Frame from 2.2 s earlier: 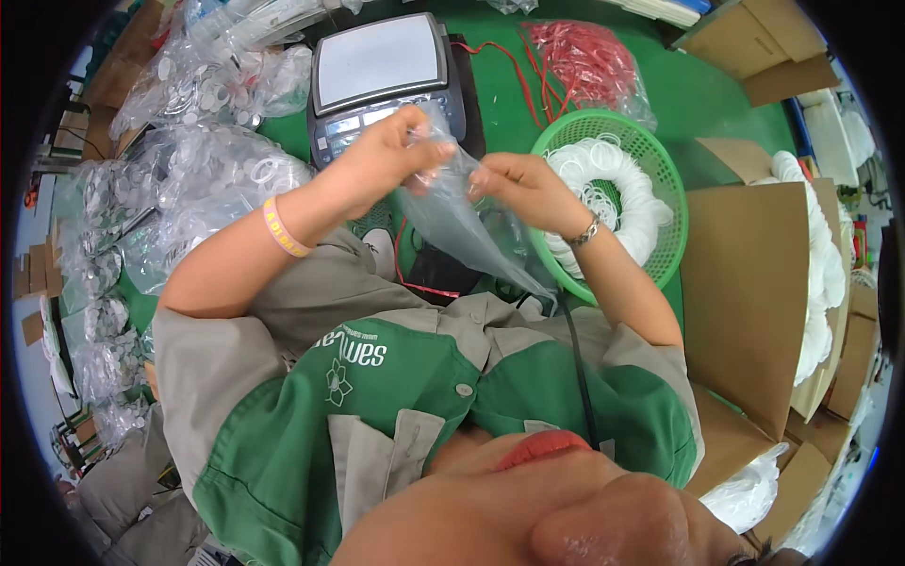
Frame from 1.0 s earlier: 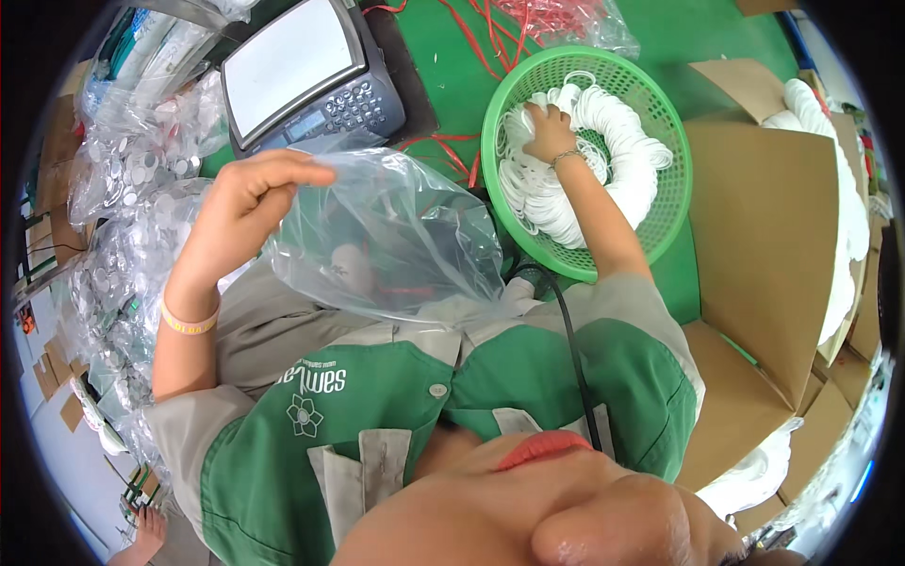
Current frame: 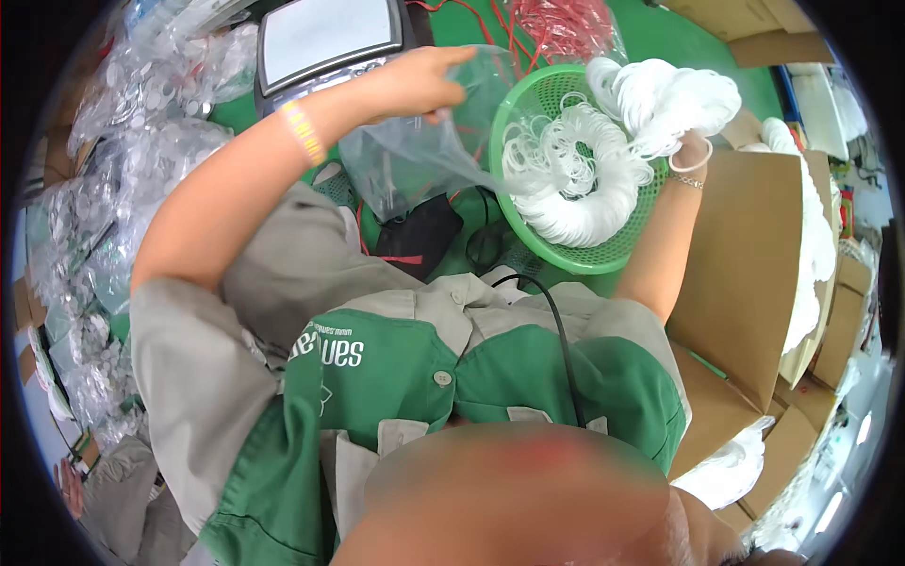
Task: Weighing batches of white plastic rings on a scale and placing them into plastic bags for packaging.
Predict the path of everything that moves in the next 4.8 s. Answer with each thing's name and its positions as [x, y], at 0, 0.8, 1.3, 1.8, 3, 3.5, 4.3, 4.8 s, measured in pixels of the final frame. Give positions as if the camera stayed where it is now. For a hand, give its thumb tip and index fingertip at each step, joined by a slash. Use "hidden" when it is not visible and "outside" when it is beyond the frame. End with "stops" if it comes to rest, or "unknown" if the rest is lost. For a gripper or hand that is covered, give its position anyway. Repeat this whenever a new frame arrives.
clear plastic bag: [421, 144] [441, 96] [428, 79] [402, 88] outside [294, 7] [293, 32] [285, 33]
bunch of white plastic rings: [665, 102] [473, 119] [441, 88] [408, 108] hidden hidden hidden hidden
bunch of white plastic rings: hidden [587, 199] [585, 201] [579, 109] hidden hidden hidden hidden
left hand: [452, 98]/[478, 57] [382, 78]/[421, 18] [342, 81]/[384, 17] [341, 77]/[366, 17] unknown
right hand: [665, 119]/[663, 97] [597, 99]/[585, 92] [511, 205]/[501, 156] [586, 111]/[596, 96] unknown

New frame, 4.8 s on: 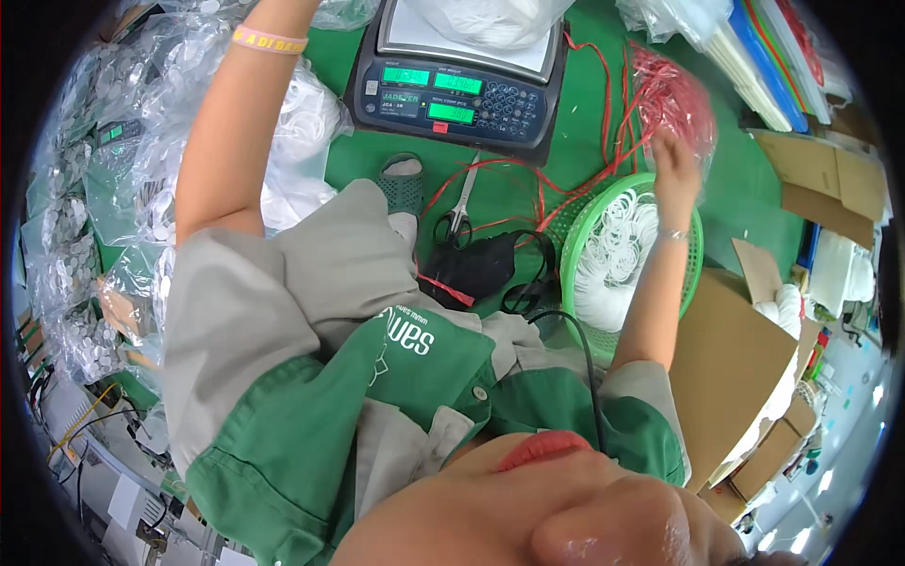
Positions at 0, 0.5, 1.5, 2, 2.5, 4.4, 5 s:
clear plastic bag: [488, 20] outside outside [523, 7] [516, 21] outside [548, 24]
few white plastic rings: hidden hidden hidden [636, 2] [628, 38] hidden hidden
single white plastic ring: hidden hidden hidden hidden hidden outside [465, 27]
right hand: [659, 145]/[662, 133] [502, 9]/[510, 7] outside unknown

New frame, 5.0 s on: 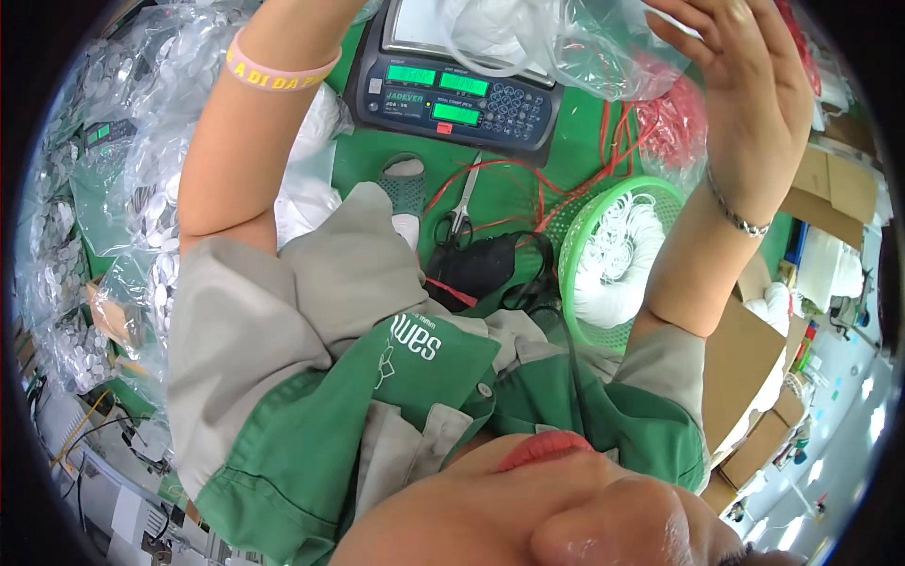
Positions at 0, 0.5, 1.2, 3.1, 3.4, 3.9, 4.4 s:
clear plastic bag: [573, 42] [523, 46] [531, 36] [313, 10] stops
clear plastic bag: hidden hidden hidden hidden hidden [635, 3] [723, 56]
single white plastic ring: [488, 40] [364, 156] [364, 154] [613, 216] [619, 202] [620, 11] hidden
stack of white plastic rings: hidden hidden hidden [241, 7] [263, 52] [382, 24] [395, 60]
left hand: outside outside [356, 173]/[363, 159] [223, 11]/outside [262, 35]/[268, 25] [364, 15]/outside [381, 51]/[408, 33]
right hand: outside [584, 107]/[566, 97] [516, 10]/[513, 2] [594, 180]/[586, 180] [598, 161]/[592, 161] outside [735, 75]/[737, 71]

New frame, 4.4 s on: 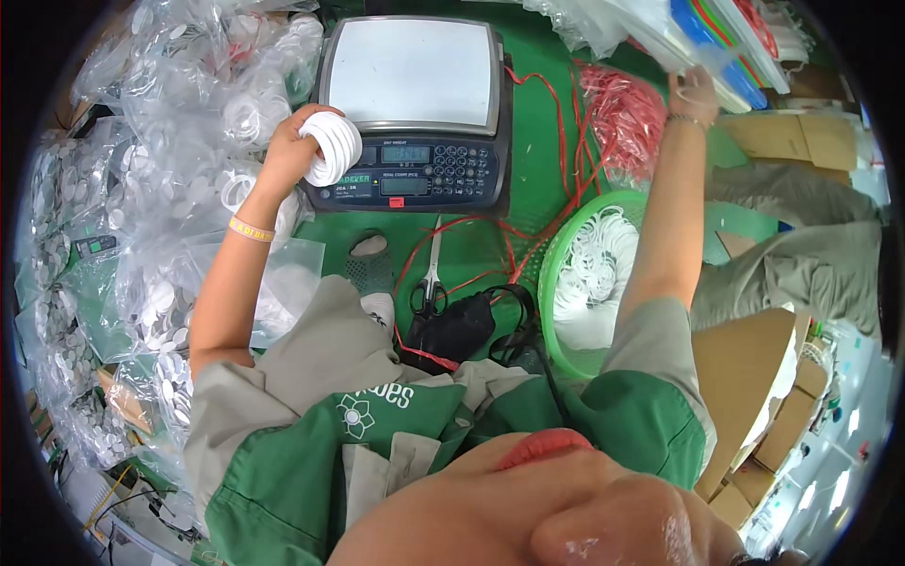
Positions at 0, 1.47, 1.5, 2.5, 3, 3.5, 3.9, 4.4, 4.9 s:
clear plastic bag: [672, 50] [727, 301] [721, 300] [509, 350] [506, 330] [521, 319] [507, 304] [459, 280] [440, 271]
single white plastic ring: hidden [760, 417] [757, 418] [651, 374] [594, 351] hidden hidden hidden hidden
stack of white plastic rings: [331, 147] [505, 165] [533, 216] [560, 317] [543, 310] [631, 254] hidden hidden hidden
bunch of white plastic rings: hidden hidden hidden hidden hidden [575, 311] [570, 304] [560, 272] [655, 262]
left hand: [316, 141]/[338, 117] [518, 147]/[555, 143] [554, 199]/[590, 203] [544, 328]/[561, 298] [555, 291]/[558, 265] [477, 283]/[507, 277] [463, 260]/[484, 252] [431, 213]/[444, 211] [401, 186]/[412, 180]
right hand: [688, 67]/[689, 62] [800, 366]/[793, 371] [798, 365]/[791, 371] [558, 303]/[571, 270] [549, 314]/[545, 295] [631, 263]/[639, 254] [559, 327]/[566, 275] [569, 281]/[570, 264] [653, 271]/[656, 260]

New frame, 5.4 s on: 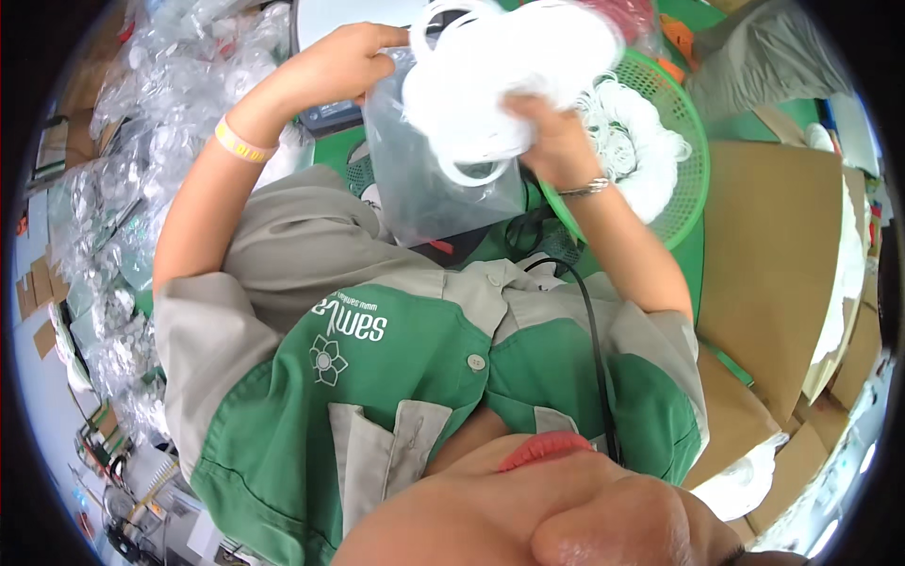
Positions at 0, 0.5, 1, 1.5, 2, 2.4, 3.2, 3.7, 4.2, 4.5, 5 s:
clear plastic bag: [424, 177] [465, 145] [440, 109] [439, 107] [469, 90] [417, 49] [439, 24] [450, 31] [428, 64] [396, 30] outside
bunch of white plastic rings: [495, 78] [461, 156] [448, 134] [440, 140] [416, 131] [415, 74] [453, 51] [450, 64] hidden hidden hidden
bunch of white plastic rings: hidden hidden [612, 192] [612, 134] [479, 91] hidden hidden hidden hidden hidden hidden
bunch of white plastic rings: hidden hidden hidden hidden hidden hidden [609, 104] [635, 114] [446, 83] [398, 56] hidden
left hand: [377, 63]/[419, 40] [403, 103]/[446, 110] [360, 98]/[372, 101] [381, 98]/[422, 72] [445, 88]/[481, 2] [331, 3]/outside [345, 7]/outside [383, 17]/outside [417, 29]/outside outside unknown
right hand: [509, 103]/[501, 80] [487, 154]/[483, 132] [601, 210]/[573, 179] [623, 143]/[627, 124] [494, 105]/[486, 76] outside [563, 145]/[575, 105] [634, 121]/[636, 108] [468, 50]/[451, 26] outside unknown

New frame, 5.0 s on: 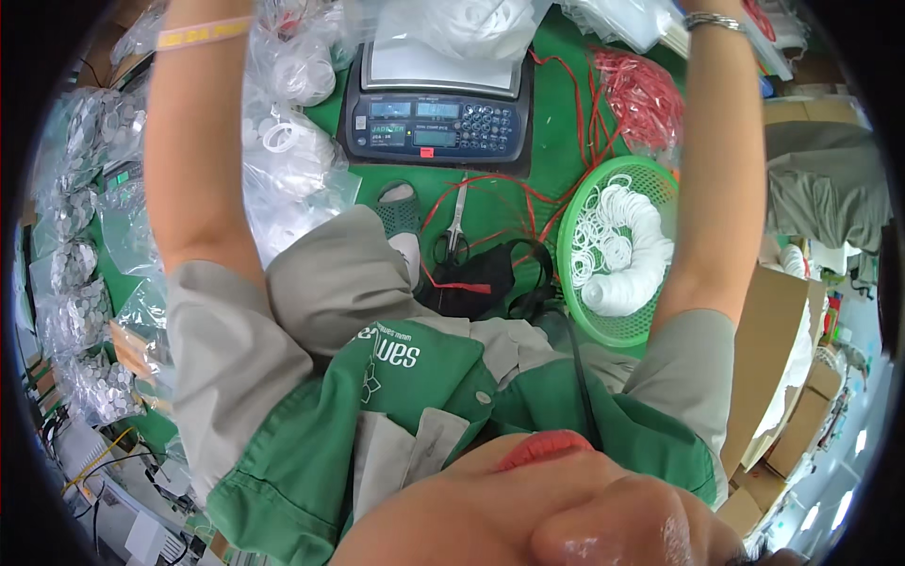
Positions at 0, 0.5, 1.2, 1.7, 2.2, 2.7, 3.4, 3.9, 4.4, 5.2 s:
clear plastic bag: [460, 28] [454, 20] [459, 53] [435, 81] [437, 51] [439, 27] [433, 43] [456, 34] [475, 27] [456, 44]
bunch of white plastic rings: hidden hidden hidden hidden hidden hidden [629, 210] [614, 208] [648, 230] outside
pack of empty plastic bags: [615, 20] [615, 20] [615, 20] [615, 20] [615, 20] [600, 101] [574, 113] stops

